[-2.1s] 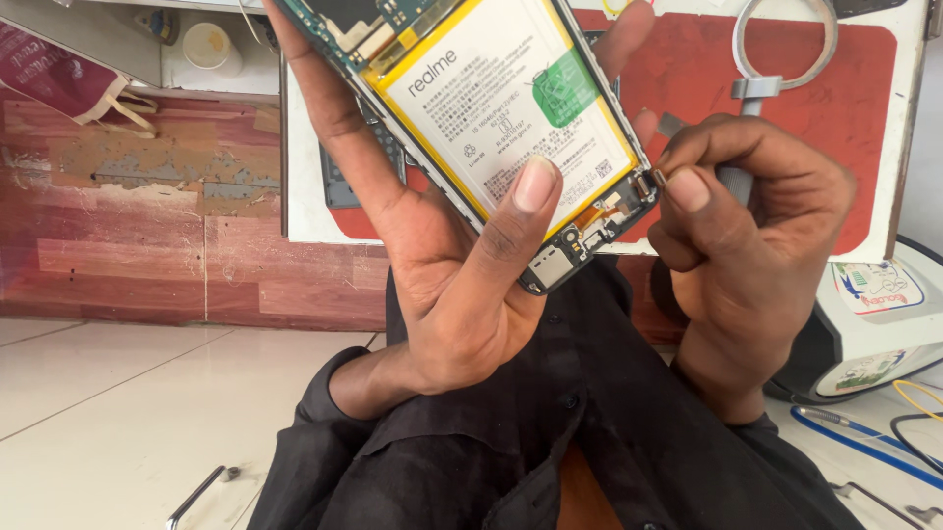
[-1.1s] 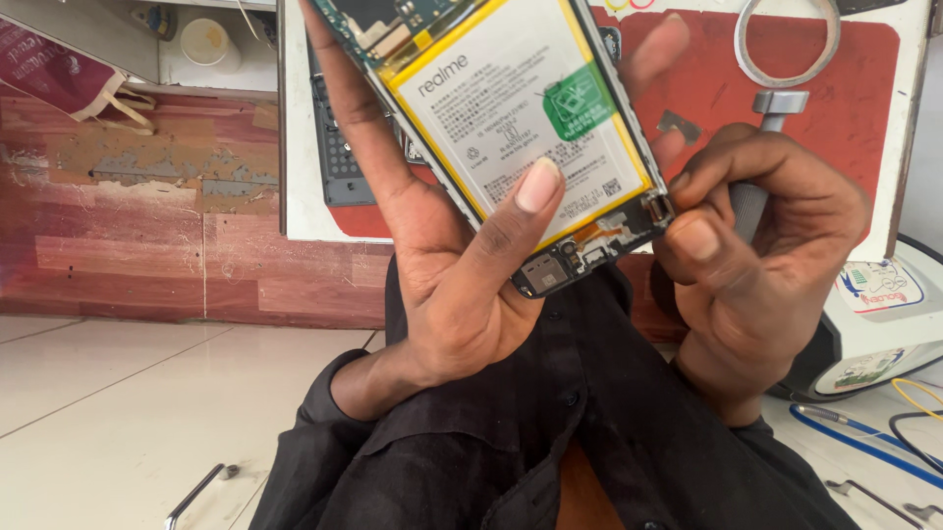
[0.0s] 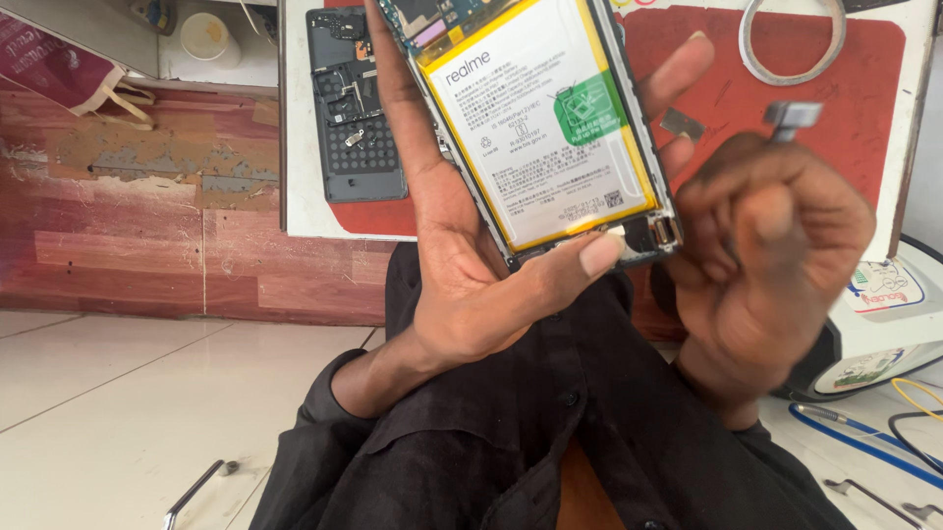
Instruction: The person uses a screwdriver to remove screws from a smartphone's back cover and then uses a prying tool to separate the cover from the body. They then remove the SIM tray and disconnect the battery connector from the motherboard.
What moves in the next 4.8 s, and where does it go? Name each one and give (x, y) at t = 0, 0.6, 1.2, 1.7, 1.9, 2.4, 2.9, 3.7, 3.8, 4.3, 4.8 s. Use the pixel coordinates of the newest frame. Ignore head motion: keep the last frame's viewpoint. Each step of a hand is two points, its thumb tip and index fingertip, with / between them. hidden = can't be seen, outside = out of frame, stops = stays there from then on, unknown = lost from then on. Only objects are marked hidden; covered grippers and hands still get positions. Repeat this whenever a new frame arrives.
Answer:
opened Realme smartphone: (522, 91) (534, 96) (512, 99) (513, 107) (498, 99) (469, 76) (454, 66) (455, 86) (456, 85) (453, 98) (440, 98)
grey precision screwdriver: (766, 199) (678, 162) (832, 341) (813, 367) (781, 304) (720, 180) (662, 194) (659, 206) (659, 206) (643, 196) (641, 206)
small blue circuit board: hidden hidden (718, 226) (699, 233) (705, 193) hidden hidden hidden hidden hidden hidden
left hand: (599, 230)/(376, 10) (552, 269)/(433, 3) (598, 254)/(360, 22) (606, 261)/(365, 28) (594, 238)/(352, 23) (465, 127)/(326, 2) (398, 129)/(326, 28) (468, 183)/(321, 63) (468, 178)/(323, 66) (484, 204)/(295, 84) (485, 194)/(290, 66)
right hand: (744, 195)/(699, 202) (663, 170)/(638, 143) (730, 272)/(739, 278) (673, 274)/(692, 276) (713, 196)/(754, 190) (666, 143)/(651, 150) (598, 173)/(580, 165) (591, 176)/(582, 163) (594, 176)/(582, 162) (605, 190)/(584, 170) (605, 200)/(578, 179)

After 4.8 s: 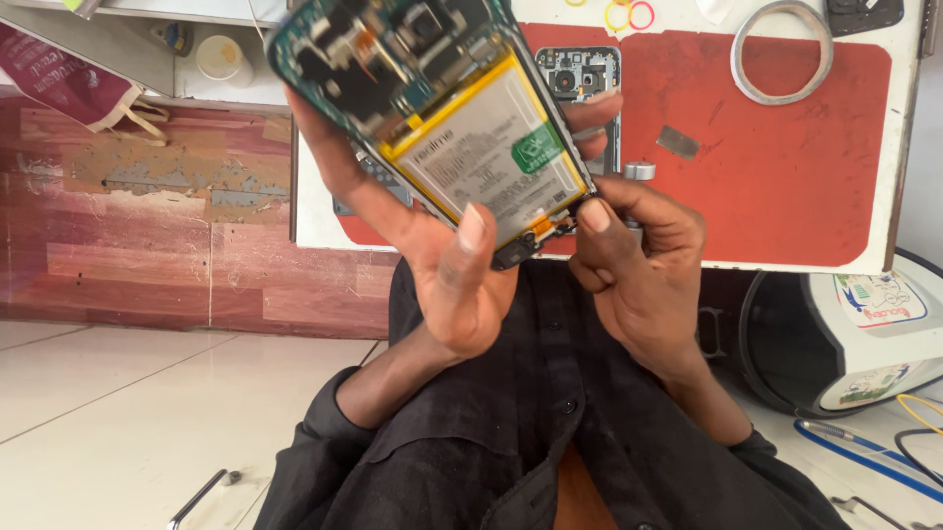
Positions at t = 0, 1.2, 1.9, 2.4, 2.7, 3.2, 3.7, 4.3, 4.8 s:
opened Realme smartphone: (442, 118) (495, 128) (459, 90) (445, 97) (453, 97) (454, 100) (458, 103) stops
grey precision screwdriver: (635, 218) (646, 199) (673, 222) (659, 240) (661, 238) (658, 232) (660, 258) (661, 233) (663, 211)
small blue circuit board: hidden hidden (575, 200) (552, 212) (553, 212) (549, 209) (561, 202) (553, 203) (552, 211)
left hand: (485, 207)/(303, 90) (509, 211)/(386, 69) (473, 146)/(354, 46) (454, 153)/(337, 62) (464, 150)/(352, 58) (471, 157)/(359, 62) (482, 150)/(364, 63) (476, 151)/(365, 68) (481, 157)/(372, 62)
right hand: (600, 213)/(574, 193) (591, 174)/(601, 154) (601, 198)/(604, 168) (565, 241)/(592, 188) (573, 213)/(566, 204) (567, 215)/(571, 205) (576, 222)/(584, 217) (573, 208)/(572, 193) (570, 213)/(591, 171)

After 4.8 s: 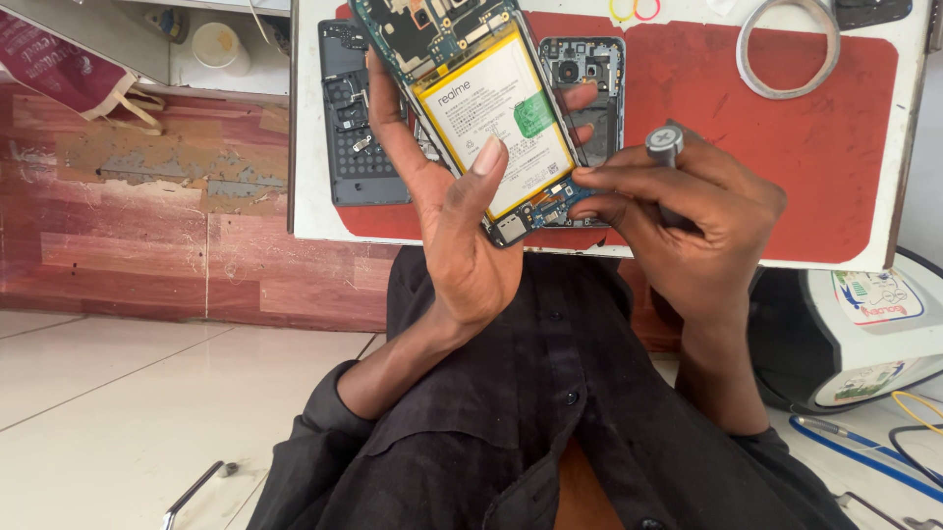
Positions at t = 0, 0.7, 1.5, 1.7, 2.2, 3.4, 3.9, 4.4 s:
opened Realme smartphone: (469, 96) (474, 101) (477, 104) (474, 111) (460, 102) (456, 110) (459, 117) (467, 116)
grey precision screwdriver: (672, 206) (647, 192) (632, 204) (630, 204) hidden (592, 218) (601, 220) hidden
left hand: (489, 147)/(378, 48) (501, 159)/(381, 52) (514, 171)/(382, 53) (528, 179)/(387, 74) (517, 174)/(367, 63) (518, 193)/(355, 90) (522, 196)/(359, 93) (530, 198)/(368, 103)
right hand: (577, 207)/(600, 164) (566, 209)/(591, 189) (569, 195)/(570, 173) (567, 197)/(568, 177) (595, 184)/(565, 167) (555, 208)/(547, 175) (580, 201)/(556, 174) (573, 200)/(555, 186)

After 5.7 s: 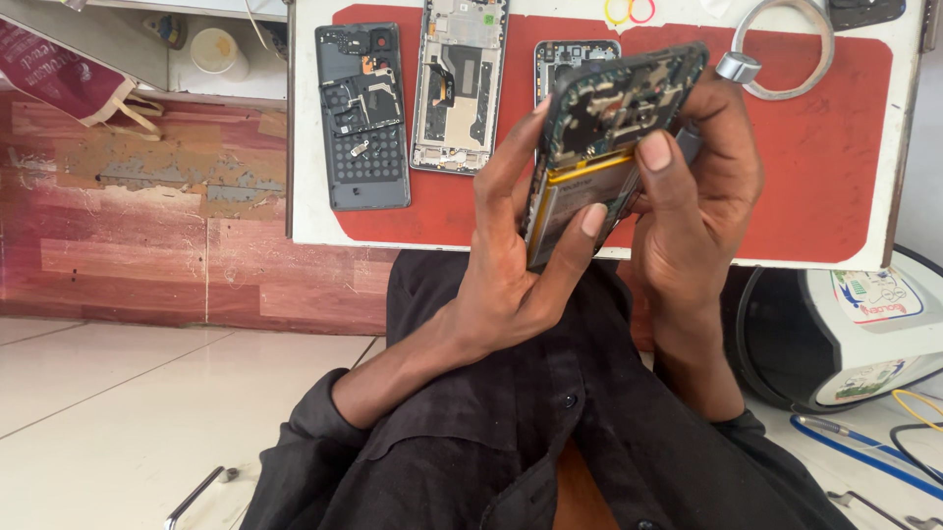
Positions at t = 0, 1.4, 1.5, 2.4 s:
opened Realme smartphone: (601, 155) (559, 154) (560, 154) (590, 167)
grey precision screwdriver: (690, 140) (755, 112) (754, 118) (718, 129)
left hand: (595, 219)/(535, 124) (532, 177)/(503, 89) (546, 178)/(505, 85) (638, 272)/(588, 112)
right hand: (656, 140)/(650, 136) (732, 112)/(727, 88) (739, 121)/(735, 86) (628, 214)/(635, 163)

